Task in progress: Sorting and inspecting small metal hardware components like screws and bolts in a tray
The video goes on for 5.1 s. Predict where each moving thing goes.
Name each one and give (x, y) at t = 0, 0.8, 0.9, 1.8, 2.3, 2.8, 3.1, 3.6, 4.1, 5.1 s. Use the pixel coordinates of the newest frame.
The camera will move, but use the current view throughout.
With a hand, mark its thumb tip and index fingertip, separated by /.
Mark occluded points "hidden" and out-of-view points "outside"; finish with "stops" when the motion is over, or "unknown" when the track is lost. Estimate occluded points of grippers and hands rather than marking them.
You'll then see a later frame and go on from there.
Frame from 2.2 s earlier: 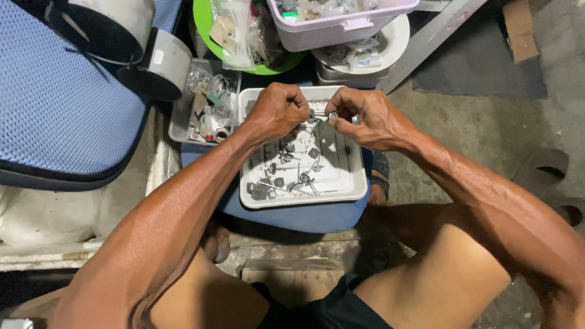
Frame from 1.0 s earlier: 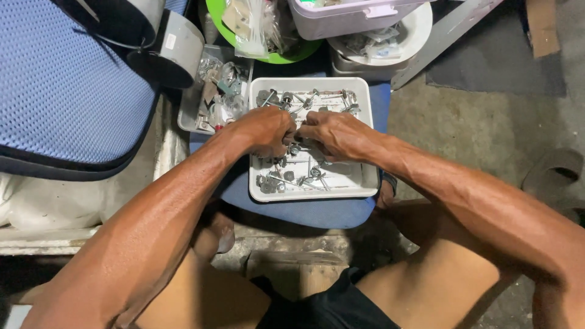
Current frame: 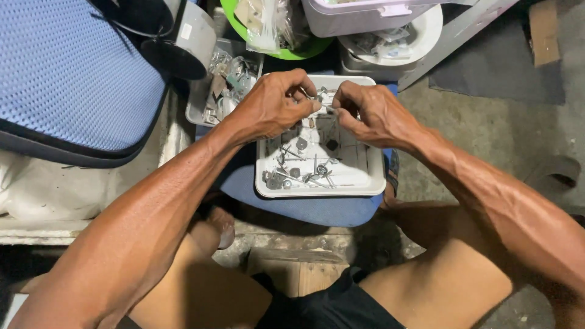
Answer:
metal roofing nail: (309, 97) (345, 103) (341, 102) hidden hidden hidden hidden hidden hidden hidden
metal roofing nail: hidden hidden hidden hidden hidden (330, 101) (338, 106) (341, 111) hidden hidden
left hand: (309, 106)/(313, 99) (342, 100)/(337, 105) (336, 98)/(328, 107) (322, 89)/(324, 94) (297, 114)/(294, 114) (323, 101)/(326, 98) (323, 102)/(329, 98) (331, 117)/(336, 113) (291, 148)/(289, 150) (337, 110)/(328, 113)
right hand: (341, 116)/(344, 111) (341, 105)/(343, 96) (347, 103)/(350, 102) (362, 76)/(361, 83) (356, 103)/(359, 103) (357, 115)/(353, 115) (350, 114)/(347, 111) (351, 114)/(353, 106) (344, 124)/(342, 117) (340, 106)/(342, 106)

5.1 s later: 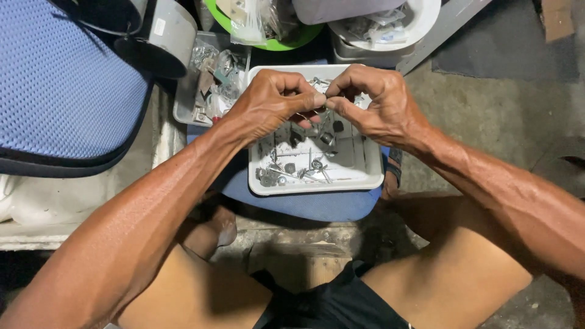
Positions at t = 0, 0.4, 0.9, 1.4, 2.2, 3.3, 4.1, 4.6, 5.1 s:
left hand: (325, 101)/(317, 105) (309, 110)/(304, 108) (288, 163)/(288, 161) (328, 108)/(331, 98) (327, 108)/(325, 109) (305, 111)/(304, 99) (321, 118)/(321, 107) (328, 125)/(327, 121) (326, 121)/(327, 114)
right hand: (329, 97)/(331, 96) (349, 105)/(348, 103) (355, 125)/(348, 116) (347, 107)/(343, 95) (351, 96)/(347, 88) (353, 121)/(353, 114) (348, 139)/(343, 131) (348, 130)/(347, 124) (348, 113)/(350, 119)

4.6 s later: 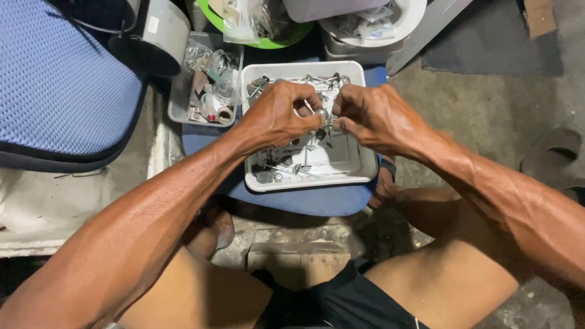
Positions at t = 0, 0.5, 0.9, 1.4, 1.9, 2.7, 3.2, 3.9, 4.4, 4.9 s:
metal roofing nail: hidden hidden hidden hidden (308, 131) (336, 99) (332, 107) hidden hidden hidden
metal roofing nail: hidden hidden hidden hidden hidden hidden hidden hidden (327, 136) (328, 123)
left hand: (321, 119)/(320, 115) (319, 114)/(320, 107) (328, 101)/(327, 99) (310, 113)/(305, 107) (303, 139)/(306, 131) (329, 102)/(327, 99) (327, 105)/(313, 95) (300, 96)/(301, 95) (308, 136)/(315, 135) (319, 126)/(318, 135)
right hand: (341, 123)/(340, 117) (340, 105)/(342, 111) (341, 111)/(329, 78) (348, 115)/(354, 100) (339, 120)/(332, 109) (351, 96)/(350, 103) (325, 110)/(330, 103) (321, 175)/(317, 173) (333, 134)/(330, 137) (338, 122)/(337, 119)

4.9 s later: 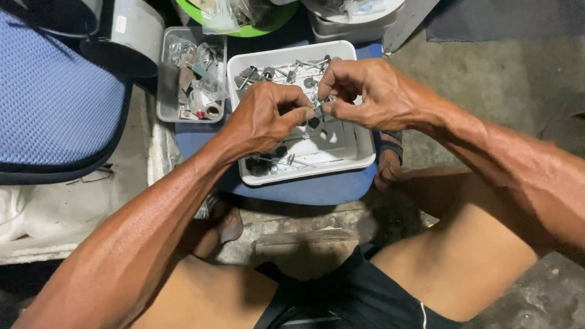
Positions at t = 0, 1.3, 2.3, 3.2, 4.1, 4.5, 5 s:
metal roofing nail: hidden hidden (319, 95) (316, 59) hidden hidden hidden
left hand: (310, 111)/(310, 121) (285, 160)/(290, 165) (312, 101)/(305, 96) (318, 54)/(307, 59) (284, 78)/(288, 74) (295, 87)/(299, 76) (301, 62)/(302, 55)
right hand: (329, 105)/(327, 102) (333, 110)/(338, 101) (335, 90)/(337, 97) (311, 62)/(312, 53) (336, 95)/(341, 91) (335, 92)/(344, 87) (329, 75)/(328, 62)

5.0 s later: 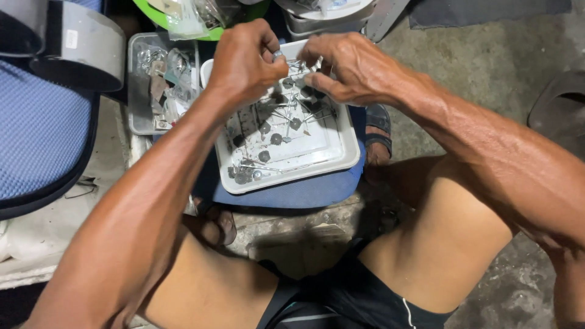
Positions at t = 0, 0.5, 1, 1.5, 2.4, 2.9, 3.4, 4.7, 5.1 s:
metal roofing nail: (278, 57) (285, 68) hidden hidden hidden hidden hidden hidden hidden
left hand: (276, 63)/(276, 57) (270, 78)/(268, 74) (264, 64)/(264, 63) (253, 82)/(256, 90) (268, 63)/(266, 69) (274, 61)/(274, 61) (275, 62)/(271, 70) (229, 103)/(250, 82) (278, 85)/(278, 82)
right hand: (304, 77)/(303, 63) (297, 65)/(305, 72) (279, 76)/(275, 44) (302, 92)/(304, 81) (298, 92)/(295, 78) (294, 58)/(300, 71) (300, 54)/(294, 54) (307, 100)/(308, 89) (291, 93)/(294, 83)

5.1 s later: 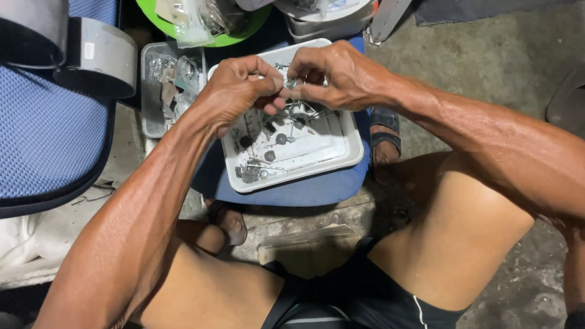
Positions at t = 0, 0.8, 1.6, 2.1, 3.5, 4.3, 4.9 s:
metal roofing nail: (289, 83) (282, 72) (307, 93) hidden hidden hidden hidden
left hand: (278, 84)/(278, 82) (275, 65)/(271, 72) (260, 99)/(261, 98) (279, 83)/(282, 87) (287, 81)/(278, 94) (232, 97)/(246, 102) (283, 80)/(281, 86)
right hand: (291, 91)/(294, 81) (293, 62)/(287, 70) (316, 87)/(317, 93) (310, 85)/(296, 68) (293, 81)/(296, 80) (309, 101)/(317, 102) (303, 75)/(306, 73)

